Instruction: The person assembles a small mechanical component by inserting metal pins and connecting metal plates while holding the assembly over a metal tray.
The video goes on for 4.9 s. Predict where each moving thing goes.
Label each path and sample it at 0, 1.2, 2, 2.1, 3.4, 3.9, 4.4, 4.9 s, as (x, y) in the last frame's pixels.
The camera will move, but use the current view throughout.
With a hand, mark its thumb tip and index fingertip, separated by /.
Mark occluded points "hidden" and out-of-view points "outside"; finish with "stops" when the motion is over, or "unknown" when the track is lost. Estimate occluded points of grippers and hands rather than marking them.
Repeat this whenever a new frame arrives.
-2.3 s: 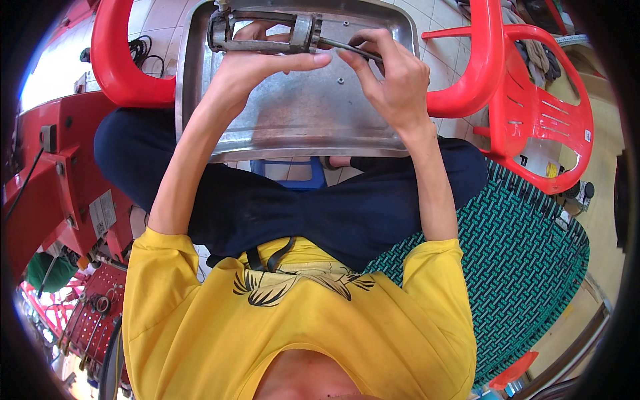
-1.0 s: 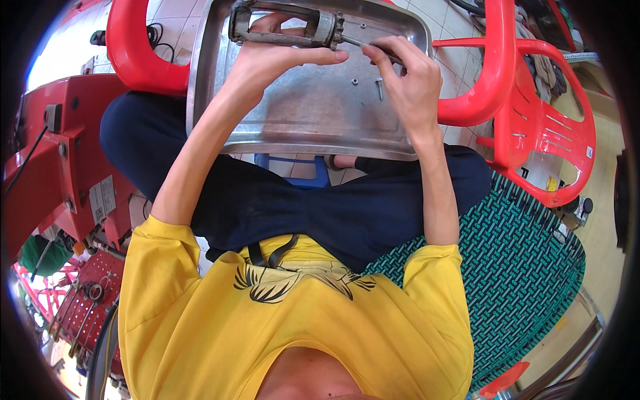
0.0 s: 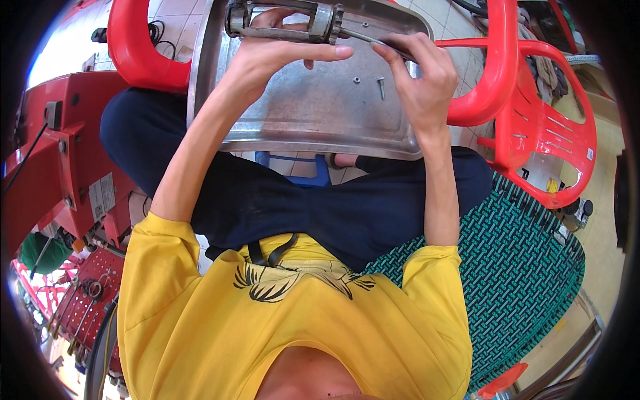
cylindrical metal cage frame with sprocket end: (283, 21) (284, 24) (292, 28) (290, 27) (294, 29) (299, 30) stops
long threaded metal rod: (388, 47) (388, 49) (388, 60) (388, 58) (391, 60) stops
left hand: (335, 60)/(308, 23) (339, 64)/(313, 26) (341, 64)/(312, 23) (340, 63)/(316, 29) (343, 69)/(317, 25) (349, 72)/(321, 25) (354, 70)/(333, 27) (350, 73)/(325, 27)
right hand: (377, 48)/(387, 43) (373, 50)/(383, 45) (366, 50)/(379, 43) (364, 51)/(378, 43) (365, 52)/(374, 33) (362, 57)/(371, 37) (370, 51)/(369, 38) (366, 54)/(368, 52)

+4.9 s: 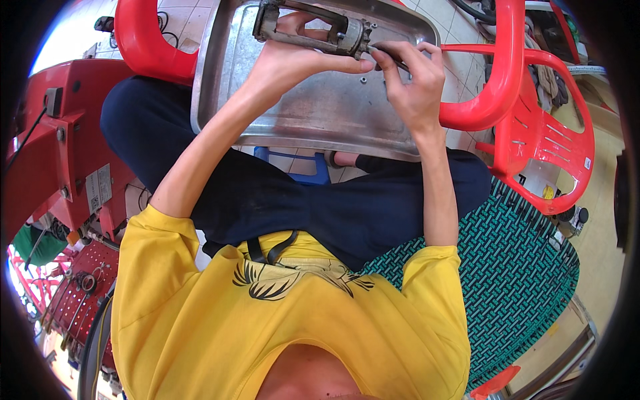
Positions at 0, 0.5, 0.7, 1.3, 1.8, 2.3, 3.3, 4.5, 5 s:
cylindrical metal cage frame with sprocket end: (310, 27) (298, 20) (296, 17) (297, 18) (300, 22) stops
long threaded metal rod: (400, 64) (401, 49) (404, 43) (404, 47) (405, 51) (407, 60) stops
left hand: (358, 73)/(336, 26) (351, 59)/(333, 33) (356, 53)/(339, 37) (358, 56)/(342, 38) (358, 60)/(335, 31) (364, 68)/(336, 24) (359, 69)/(340, 34) (361, 68)/(338, 30) (357, 64)/(331, 21)
right hand: (375, 54)/(377, 53) (387, 49)/(400, 45) (405, 48)/(417, 45) (402, 50)/(412, 46) (394, 51)/(405, 45) (388, 51)/(400, 50) (383, 54)/(399, 48) (384, 51)/(394, 51) (382, 53)/(393, 50)

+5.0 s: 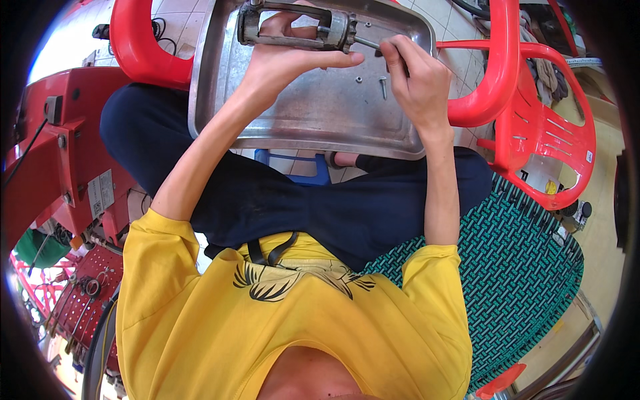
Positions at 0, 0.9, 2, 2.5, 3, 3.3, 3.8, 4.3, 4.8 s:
cylindrical metal cage frame with sprocket end: (296, 26) (255, 0) (273, 58) (285, 59) (272, 58) (271, 56) (275, 60) (313, 4) (291, 25)
long threaded metal rod: (397, 54) (374, 16) (386, 80) (380, 79) (377, 82) (377, 81) (377, 80) (426, 31) (388, 48)
left hand: (350, 63)/(323, 22) (312, 26)/(301, 20) (326, 86)/(323, 42) (334, 87)/(335, 42) (327, 82)/(327, 42) (326, 78)/(324, 39) (331, 84)/(330, 42) (378, 51)/outside (348, 61)/(339, 10)
right hand: (375, 51)/(386, 48) (421, 35)/(423, 28) (434, 99)/(430, 98) (426, 95)/(418, 95) (423, 101)/(419, 99) (412, 102)/(418, 95) (413, 98)/(422, 90) (392, 31)/(406, 21) (358, 42)/(370, 39)

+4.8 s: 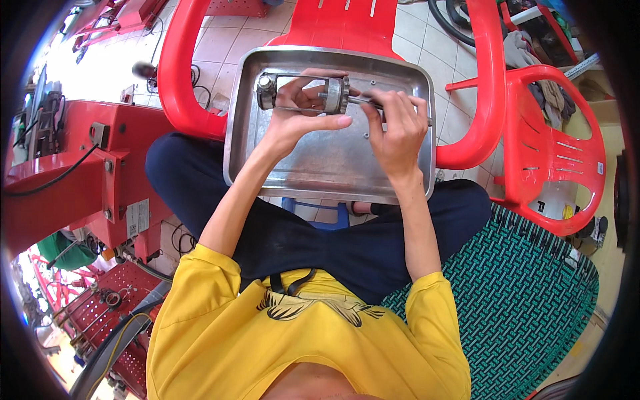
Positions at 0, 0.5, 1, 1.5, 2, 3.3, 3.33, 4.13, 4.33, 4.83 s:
cylindrical metal cage frame with sprocket end: (302, 93) (299, 93) (297, 93) (301, 95) (305, 96) (324, 66) (324, 65) (303, 63) (305, 64) (311, 66)
long threaded metal rod: (384, 106) (380, 103) (381, 105) (381, 106) (383, 107) (354, 112) (355, 112) (357, 114) (354, 108) (351, 110)
left hand: (349, 123)/(341, 75) (348, 119)/(338, 74) (344, 118)/(340, 73) (347, 121)/(341, 77) (350, 124)/(346, 68) (339, 112)/(341, 76) (341, 112)/(342, 76) (328, 98)/(322, 68) (330, 101)/(324, 70) (336, 105)/(325, 70)
right hand: (359, 103)/(368, 100) (356, 100)/(367, 98) (357, 101)/(365, 96) (355, 102)/(366, 98) (362, 101)/(369, 100) (358, 104)/(344, 120) (358, 103)/(344, 120) (349, 98)/(345, 102) (343, 103)/(343, 103) (344, 101)/(339, 107)

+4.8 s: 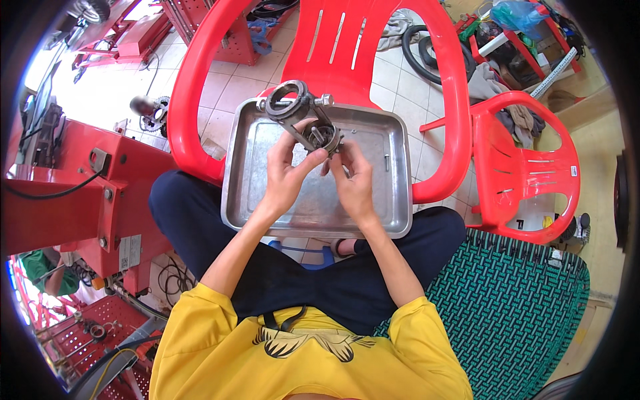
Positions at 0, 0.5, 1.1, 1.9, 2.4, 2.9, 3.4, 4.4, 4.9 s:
cylindrical metal cage frame with sprocket end: (304, 118) (310, 123) (305, 121) (302, 123) (300, 121) (295, 128) stops
long threaded metal rod: (337, 157) (338, 157) (337, 157) (336, 157) (340, 158) (355, 150) (352, 146) stops
left hand: (325, 153)/(315, 121) (325, 160)/(318, 126) (326, 157)/(315, 124) (323, 158)/(314, 124) (324, 156)/(313, 124) (327, 157)/(315, 121) (326, 146)/(321, 121) (328, 144)/(326, 122) (326, 144)/(327, 126)
right hand: (331, 149)/(326, 155) (333, 151)/(329, 153) (333, 150)/(330, 152) (331, 153)/(330, 152) (334, 152)/(335, 151) (344, 150)/(350, 150) (347, 145)/(353, 143) stops

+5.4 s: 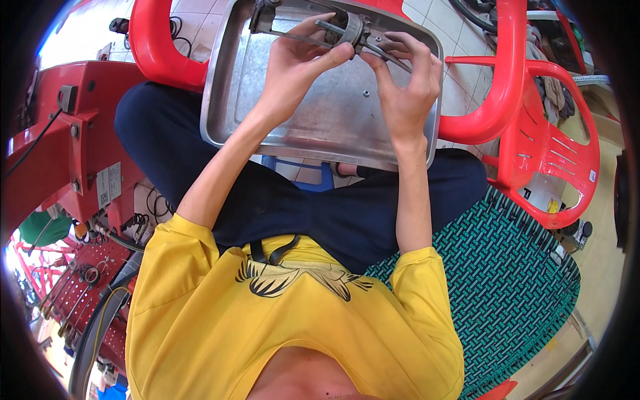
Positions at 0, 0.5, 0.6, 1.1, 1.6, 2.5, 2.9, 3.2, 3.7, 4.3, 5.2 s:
left hand: (353, 53)/(343, 20) (349, 50)/(345, 22) (348, 50)/(345, 24) (347, 48)/(344, 22) (343, 45)/(341, 22) (338, 40)/(344, 28) (340, 39)/(343, 23) (345, 46)/(340, 25) stops
right hand: (369, 49)/(390, 37) (372, 52)/(385, 40) (374, 52)/(385, 39) (373, 51)/(383, 42) (372, 53)/(376, 56) (364, 53)/(376, 52) (371, 51)/(379, 51) (363, 55)/(376, 52) (365, 56)/(371, 52) (365, 52)/(374, 47) (364, 55)/(370, 55)

